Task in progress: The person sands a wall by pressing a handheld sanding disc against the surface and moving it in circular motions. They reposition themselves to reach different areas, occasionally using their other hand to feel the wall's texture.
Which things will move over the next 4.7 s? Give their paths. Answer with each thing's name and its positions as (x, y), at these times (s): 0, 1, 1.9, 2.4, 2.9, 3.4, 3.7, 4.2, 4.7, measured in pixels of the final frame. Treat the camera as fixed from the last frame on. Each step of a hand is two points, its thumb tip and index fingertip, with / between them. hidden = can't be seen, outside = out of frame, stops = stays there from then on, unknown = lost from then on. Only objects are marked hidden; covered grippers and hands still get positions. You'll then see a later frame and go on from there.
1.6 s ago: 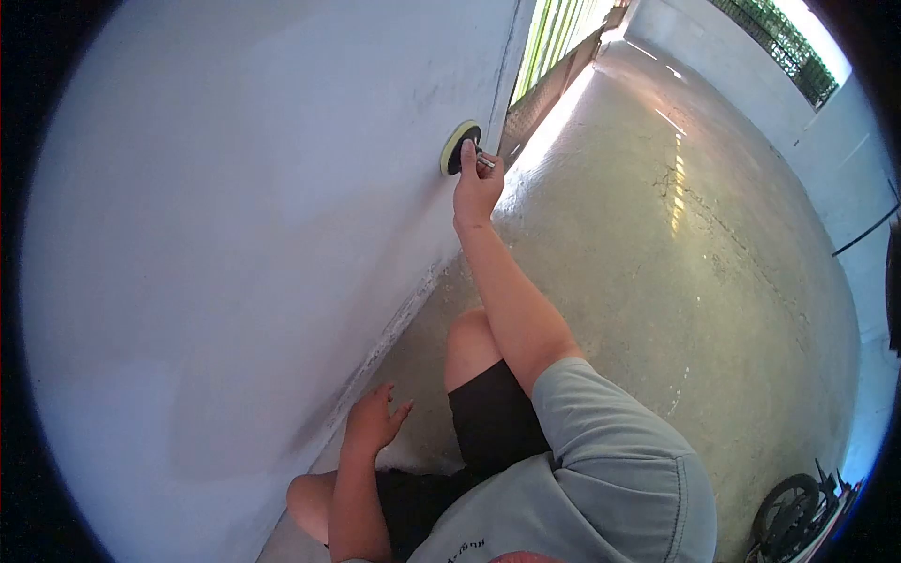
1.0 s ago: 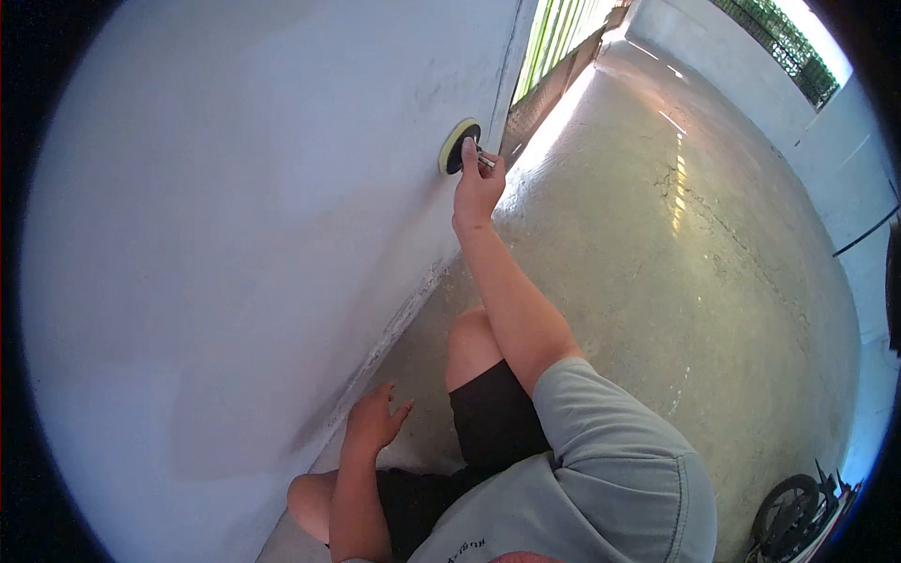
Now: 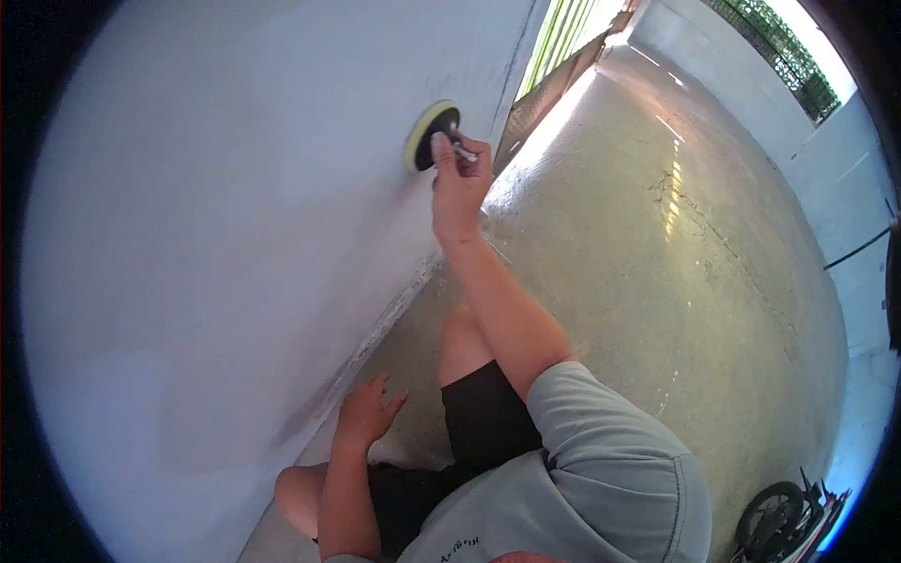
black and yellow sanding disc: (434, 135) (426, 136) (418, 135) (372, 164) (371, 163) (394, 148) (404, 138) (370, 163) (409, 133)
left hand: (404, 398)/(386, 378) (386, 381)/(377, 369) stops
right hand: (439, 139)/(450, 140) (427, 141)/(445, 139) (412, 146)/(439, 133) (371, 182)/(404, 153) (359, 197)/(389, 161) (377, 168)/(412, 144) (395, 152)/(426, 135) (369, 179)/(402, 154) (392, 152)/(423, 135)

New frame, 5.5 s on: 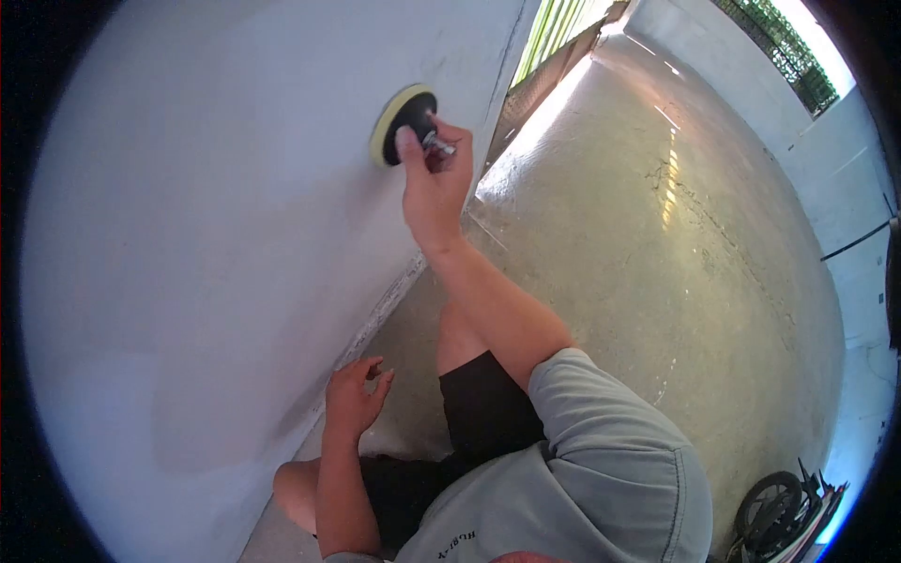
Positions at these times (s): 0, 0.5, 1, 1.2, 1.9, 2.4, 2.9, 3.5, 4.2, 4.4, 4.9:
black and yellow sanding disc: (405, 124) (365, 146) (383, 129) (337, 173) (326, 188) (380, 134) (338, 173) (374, 138) (393, 126) (391, 119) (408, 117)
right hand: (398, 133)/(425, 122) (371, 163)/(404, 132) (375, 146)/(407, 125) (349, 192)/(380, 152) (331, 207)/(363, 159) (352, 172)/(391, 136) (334, 209)/(361, 164) (364, 164)/(398, 133) (386, 137)/(415, 122) (372, 144)/(406, 114) (402, 127)/(432, 115)

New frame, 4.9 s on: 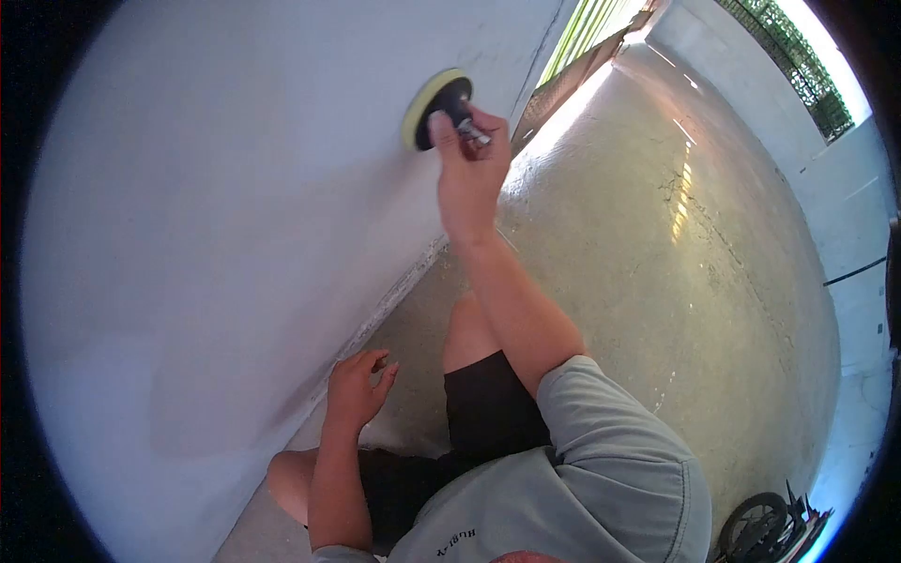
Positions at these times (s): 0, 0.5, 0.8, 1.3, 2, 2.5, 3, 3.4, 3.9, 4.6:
black and yellow sanding disc: (439, 108) (409, 121) (416, 123) (453, 109) (454, 111) (418, 122) (446, 109) (450, 112) (409, 130) (383, 150)
right hand: (434, 119)/(463, 109) (413, 142)/(444, 120) (420, 134)/(450, 125) (435, 120)/(464, 114) (441, 115)/(469, 114) (425, 128)/(454, 124) (442, 116)/(467, 111) (442, 115)/(468, 112) (398, 147)/(435, 132) (375, 172)/(410, 145)

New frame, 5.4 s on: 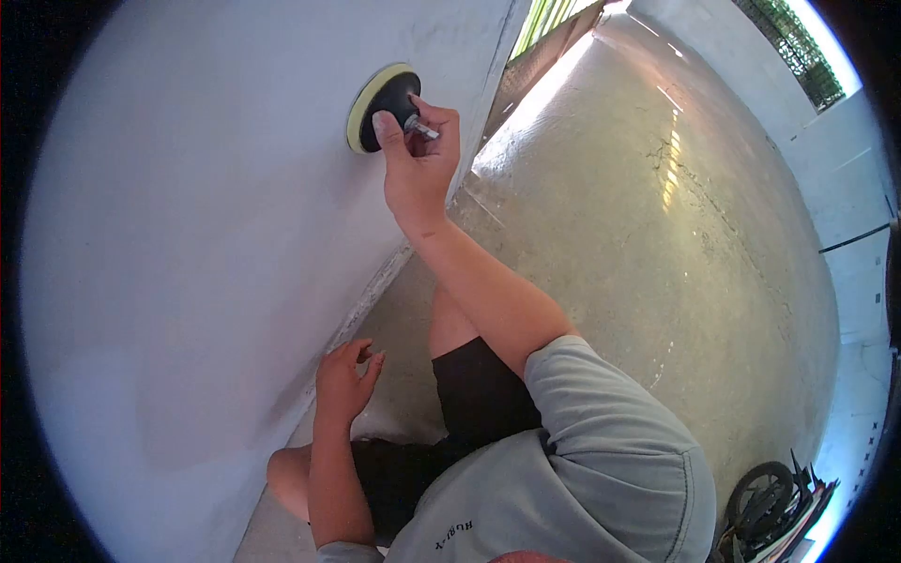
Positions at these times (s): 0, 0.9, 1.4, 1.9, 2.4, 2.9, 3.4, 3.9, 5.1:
black and yellow sanding disc: (384, 108) (367, 117) (374, 106) (381, 111) (386, 95) (396, 96) (351, 137) (374, 114) (401, 100)
left hand: (380, 359)/(369, 347) (389, 358)/(384, 348) outside outside outside (276, 426)/(365, 343) (311, 343)/(358, 321) (303, 353)/(374, 322) (369, 341)/(383, 349)
right hand: (370, 123)/(405, 107) (376, 124)/(410, 108) (371, 120)/(405, 102) (376, 123)/(409, 109) (381, 105)/(413, 93) (393, 103)/(425, 94) (353, 141)/(391, 115) (360, 130)/(395, 100) (408, 100)/(430, 96)

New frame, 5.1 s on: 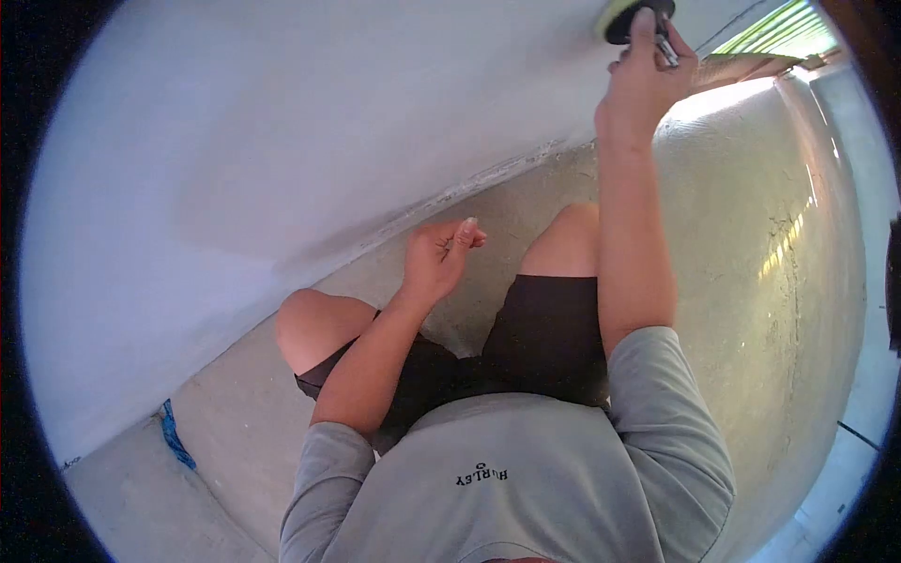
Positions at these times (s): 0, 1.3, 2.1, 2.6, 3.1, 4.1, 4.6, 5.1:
black and yellow sanding disc: (635, 17) (634, 8) (621, 13) (635, 8) (633, 9) (606, 25) (636, 50) hidden
left hand: (472, 222)/(477, 237) (429, 201)/(441, 249) (427, 212)/(448, 235) (388, 174)/(406, 199) (389, 173)/(405, 195) (483, 245)/(497, 256) (543, 293)/(524, 240) (519, 296)/(515, 232)
right hand: (646, 20)/(660, 31) (635, 15)/(662, 24) (640, 16)/(664, 29) (640, 17)/(660, 26) (642, 12)/(662, 27) (605, 7)/(630, 8) (590, 5)/(623, 3) (542, 2)/outside

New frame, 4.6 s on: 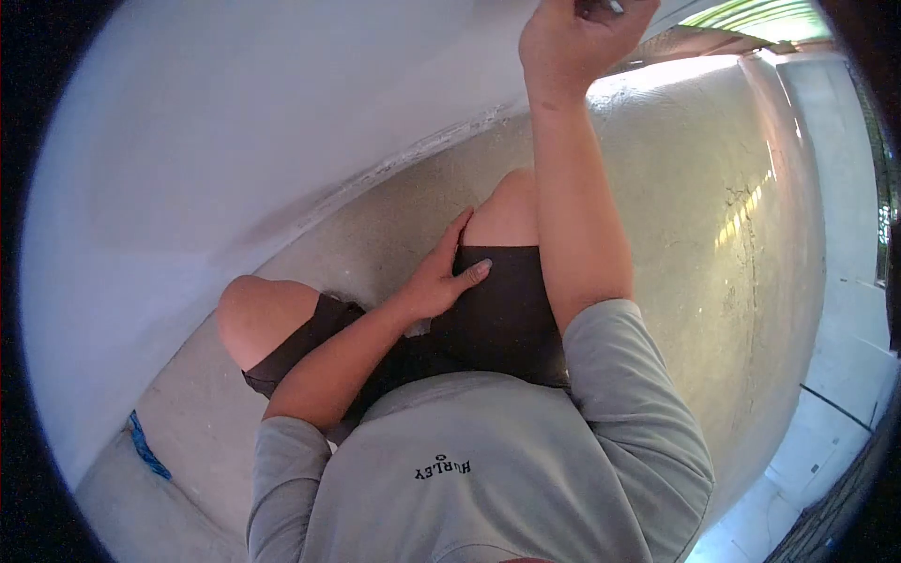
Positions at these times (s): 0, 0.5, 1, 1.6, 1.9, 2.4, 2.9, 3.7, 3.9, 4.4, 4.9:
black and yellow sanding disc: (602, 3) hidden hidden outside outside outside outside outside outside outside (608, 23)
left hand: (490, 266)/(468, 210) (464, 271)/(458, 202) (443, 220)/(423, 156) (415, 206)/(427, 166) (422, 215)/(434, 171) (455, 235)/(420, 168) (449, 237)/(425, 174) (418, 258)/(426, 243) (416, 253)/(421, 245) (365, 265)/(373, 251) (378, 250)/(383, 245)
right hand: outside outside outside outside outside outside outside outside outside outside (621, 21)/(617, 32)

